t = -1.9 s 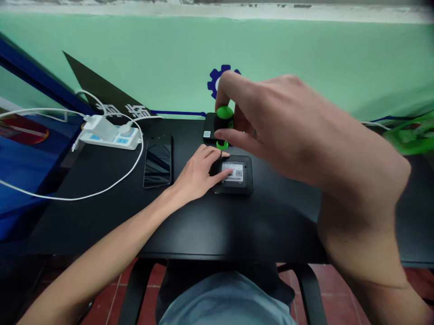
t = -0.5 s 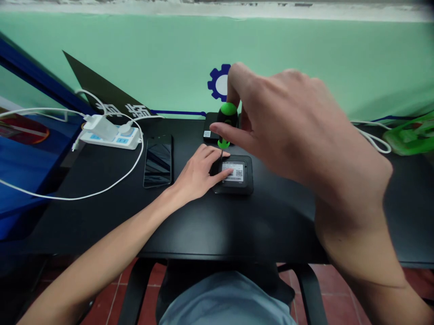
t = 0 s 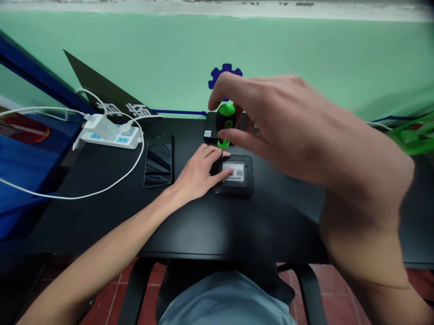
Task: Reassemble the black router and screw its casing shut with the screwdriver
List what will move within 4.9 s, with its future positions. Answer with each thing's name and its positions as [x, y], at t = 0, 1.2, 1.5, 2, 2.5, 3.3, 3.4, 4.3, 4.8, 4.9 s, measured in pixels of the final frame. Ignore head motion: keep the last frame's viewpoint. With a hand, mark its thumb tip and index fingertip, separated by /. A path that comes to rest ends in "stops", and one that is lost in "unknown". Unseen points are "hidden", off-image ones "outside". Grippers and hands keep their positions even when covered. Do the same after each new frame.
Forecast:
right hand: [234, 134]/[216, 123] [217, 131]/[226, 119] [216, 132]/[224, 122] [217, 134]/[225, 122] [217, 134]/[225, 122] [220, 136]/[222, 124] [222, 134]/[219, 125] [221, 137]/[215, 116] stops

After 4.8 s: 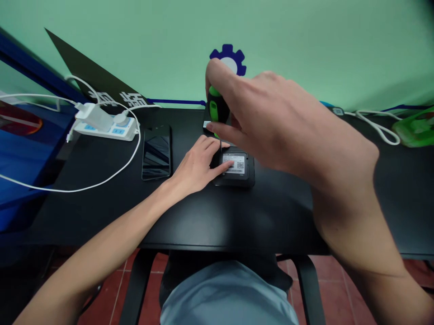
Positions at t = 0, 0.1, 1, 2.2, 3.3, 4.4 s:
green and black screwdriver: [218, 114] [218, 114] [218, 114] [212, 116] stops
left hand: [231, 163]/[230, 147] [231, 163]/[230, 147] [232, 162]/[230, 146] [231, 162]/[229, 147] [232, 162]/[233, 134] [231, 162]/[232, 134]
right hand: [223, 126]/[214, 101] [223, 125]/[212, 104] [220, 128]/[214, 101] [208, 131]/[193, 93] [211, 133]/[193, 74] [214, 127]/[191, 61]

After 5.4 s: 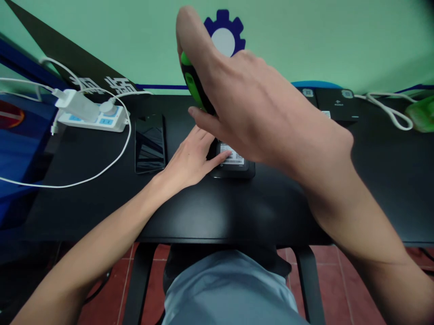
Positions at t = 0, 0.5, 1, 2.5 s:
green and black screwdriver: [201, 95] [197, 94] [189, 92] [185, 91]
left hand: [229, 153]/[228, 120] [230, 152]/[231, 117] [228, 153]/[228, 116] [230, 152]/[228, 109]
right hand: [201, 108]/[175, 27] [207, 108]/[170, 22] [204, 100]/[159, 21] [217, 95]/[150, 27]

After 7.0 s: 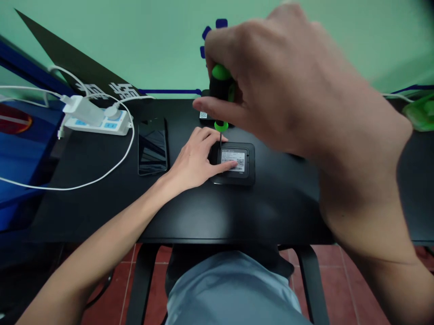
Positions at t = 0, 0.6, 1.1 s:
right hand: [206, 102]/[215, 81] [218, 114]/[213, 82] [224, 110]/[208, 88]

